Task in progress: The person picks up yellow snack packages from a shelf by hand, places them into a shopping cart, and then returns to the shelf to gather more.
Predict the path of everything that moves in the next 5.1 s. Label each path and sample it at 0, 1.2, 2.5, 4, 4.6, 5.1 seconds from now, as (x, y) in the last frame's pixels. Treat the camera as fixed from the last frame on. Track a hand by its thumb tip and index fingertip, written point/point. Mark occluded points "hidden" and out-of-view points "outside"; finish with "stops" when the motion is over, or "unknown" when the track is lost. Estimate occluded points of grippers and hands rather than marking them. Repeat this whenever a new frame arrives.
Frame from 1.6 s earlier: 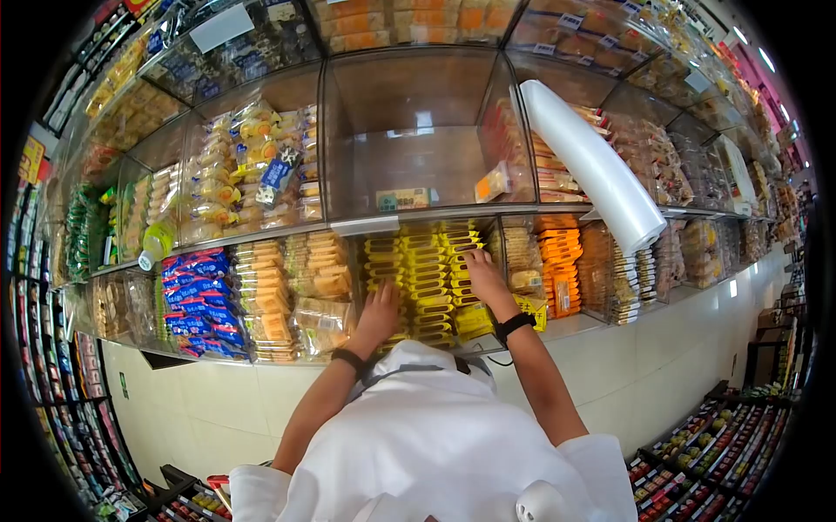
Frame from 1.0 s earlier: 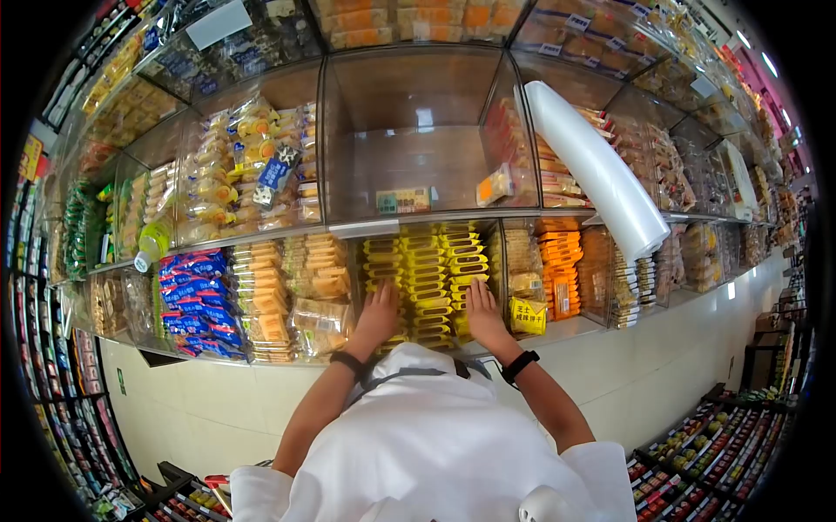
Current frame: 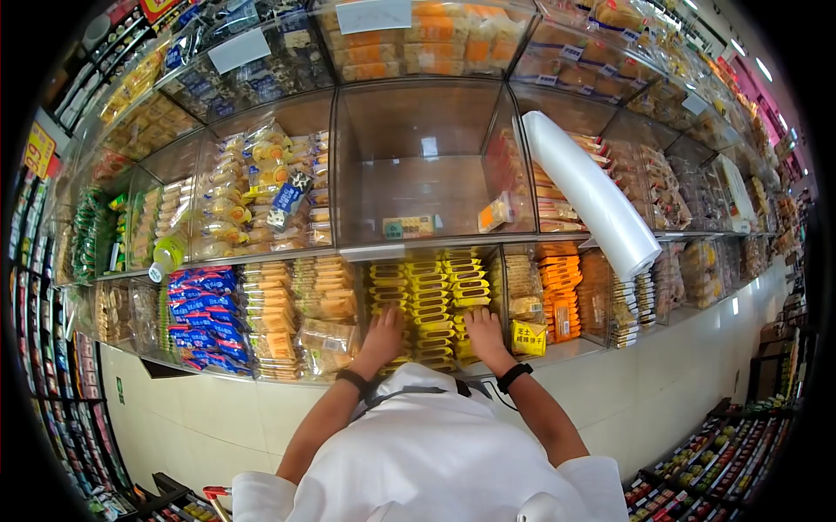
bunch of yellow snack packs: (473, 315) (437, 313) (423, 304) (415, 311) stops
left hand: (405, 351)/(397, 309) (422, 318)/(406, 294) (424, 331)/(409, 290) (412, 333)/(393, 289) stops
right hand: (474, 331)/(471, 316) (455, 314)/(447, 299) (435, 332)/(440, 298) (706, 455)/(725, 441) (701, 445)/(715, 432) (704, 442)/(716, 433)

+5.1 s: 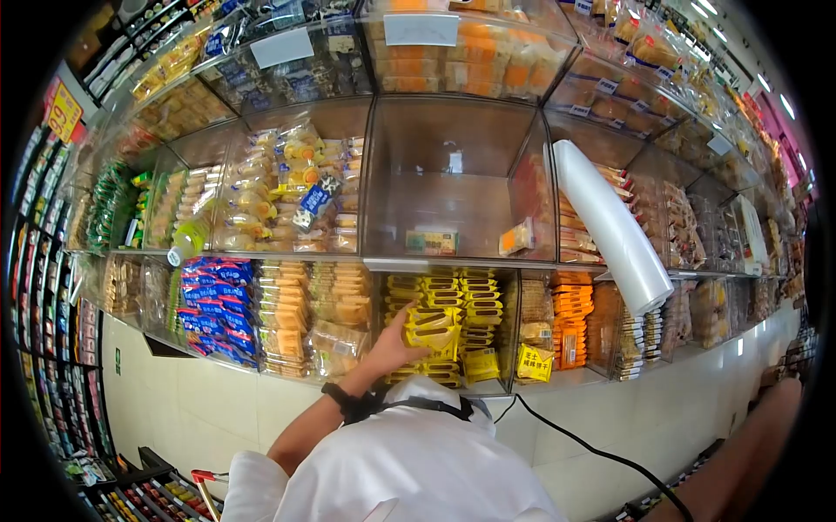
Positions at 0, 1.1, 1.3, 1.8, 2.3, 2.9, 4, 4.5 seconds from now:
bunch of yellow snack packs: (432, 329) (444, 316) (442, 317) (440, 314) stops
left hand: (428, 350)/(416, 303) (439, 345)/(426, 290) (441, 346)/(426, 289) (441, 346)/(424, 285) (439, 344)/(422, 285) (437, 342)/(420, 284) (436, 340)/(421, 290) (432, 340)/(417, 301)
right hand: (693, 479)/(705, 471) (454, 342)/(466, 291) (459, 341)/(457, 305) (458, 342)/(453, 309) (453, 342)/(455, 302) (450, 337)/(473, 283) (449, 337)/(468, 279) (446, 344)/(468, 291)

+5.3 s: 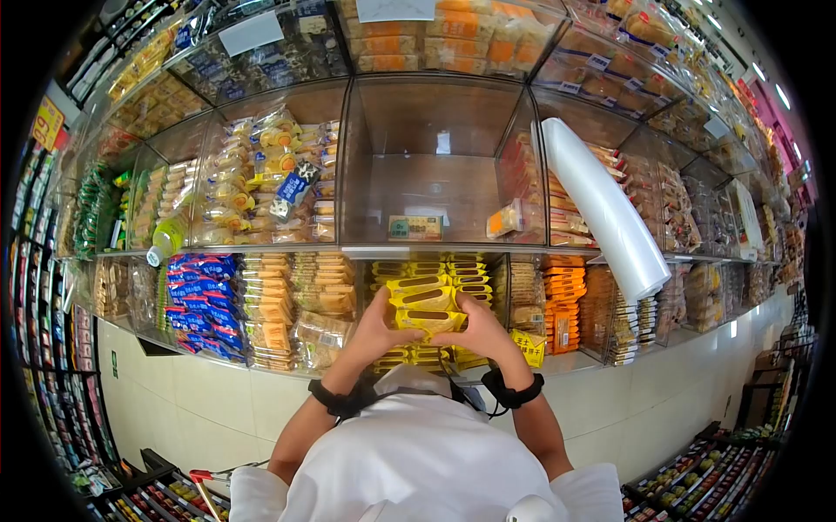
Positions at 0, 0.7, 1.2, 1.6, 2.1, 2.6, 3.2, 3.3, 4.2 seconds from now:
bunch of yellow snack packs: (426, 303) (425, 303) (426, 303) (425, 303) (419, 297) (405, 288) stops
left hand: (422, 332)/(409, 291) (423, 333)/(407, 290) (423, 333)/(411, 289) (422, 332)/(409, 292) (419, 322)/(400, 289) (409, 313)/(386, 283) (408, 313)/(385, 279) (408, 314)/(384, 280) (412, 314)/(391, 281)
right hand: (434, 340)/(445, 296) (433, 334)/(441, 297) (435, 333)/(440, 296) (433, 332)/(440, 295) (432, 328)/(447, 297) (427, 354)/(434, 324) (414, 361)/(422, 329) (413, 358)/(421, 327) (412, 349)/(421, 321)

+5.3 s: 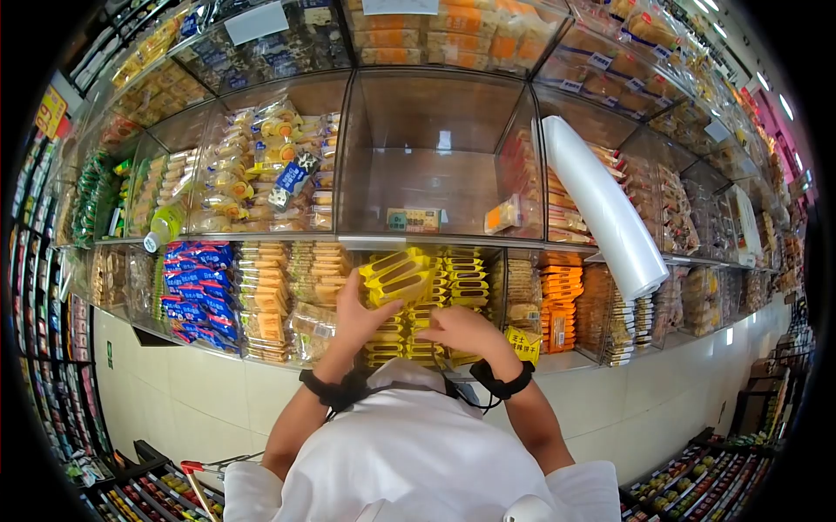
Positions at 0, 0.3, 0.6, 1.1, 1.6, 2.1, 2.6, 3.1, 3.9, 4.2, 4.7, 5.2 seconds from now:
bunch of yellow snack packs: (396, 278) (415, 310) (419, 307) (419, 299) (416, 301) (411, 291) (418, 290) (419, 301) (372, 325) (368, 326) (371, 336) (369, 335)
left hand: (398, 301)/(377, 274) (412, 331)/(400, 294) (423, 336)/(411, 278) (419, 330)/(408, 271) (420, 325)/(415, 288) (417, 310)/(406, 278) (421, 306)/(413, 274) (415, 301)/(421, 284) (364, 302)/(383, 300) (357, 301)/(377, 301) (358, 312)/(376, 314) (356, 316)/(372, 309)
right hand: (422, 337)/(439, 324) (436, 336)/(444, 283) (431, 340)/(439, 294) (417, 341)/(413, 297) (415, 340)/(409, 300) (411, 330)/(410, 287) (413, 330)/(416, 283) (423, 332)/(437, 289) (385, 349)/(398, 328) (378, 347)/(403, 343) (379, 363)/(404, 356) (383, 362)/(407, 337)

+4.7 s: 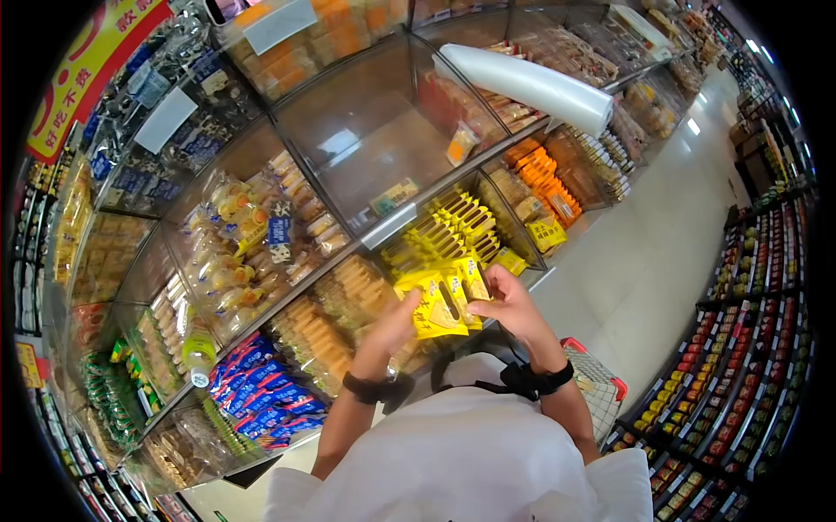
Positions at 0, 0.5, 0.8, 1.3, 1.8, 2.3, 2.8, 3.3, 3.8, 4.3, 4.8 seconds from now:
bunch of yellow snack packs: (443, 298) (441, 299) (448, 290) (513, 283) (573, 370) (561, 423) (559, 426) (557, 428) (567, 438) (554, 446) (539, 463)
left hand: (418, 288)/(430, 281) (420, 292)/(424, 280) (445, 295)/(445, 281) (478, 301)/(469, 277) (367, 258)/(354, 233) (368, 247)/(361, 231) (372, 249)/(362, 233) (368, 250)/(359, 233) (352, 239)/(342, 227) (345, 234)/(332, 225) (328, 220)/(315, 211)
right hand: (468, 309)/(481, 289) (469, 308)/(469, 277) (447, 321)/(464, 261) (512, 308)/(519, 266) (571, 384)/(587, 365) (553, 422)/(555, 417) (549, 423)/(547, 422) (548, 425)/(547, 423) (554, 438)/(564, 441) (543, 441)/(550, 433) (525, 455)/(526, 448)

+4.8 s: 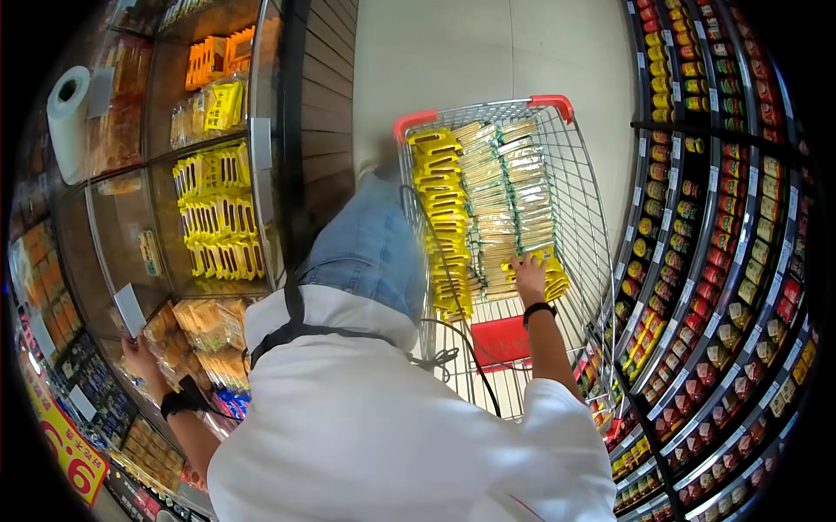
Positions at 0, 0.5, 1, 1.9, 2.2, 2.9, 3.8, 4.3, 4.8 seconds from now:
bunch of yellow snack packs: (538, 273) (536, 265) (518, 268) hidden hidden hidden hidden hidden hidden
bunch of yellow snack packs: (204, 174) (204, 174) (204, 174) (204, 174) (204, 174) (204, 174) (209, 166) (189, 194) (135, 263)
left hand: (137, 330)/(132, 334) (135, 331)/(131, 339) (138, 335)/(130, 334) (132, 335)/(126, 339) (132, 334)/(126, 338) (133, 336)/(125, 341) (130, 333)/(127, 338) (133, 333)/(124, 337) (151, 323)/(123, 317)
right hand: (520, 269)/(515, 258) (545, 258)/(542, 243) (490, 192)/(493, 179) (185, 178)/(166, 190) (189, 180)/(171, 187) (200, 180)/(190, 182) (200, 178)/(185, 182) (188, 214)/(166, 187) (132, 292)/(128, 257)

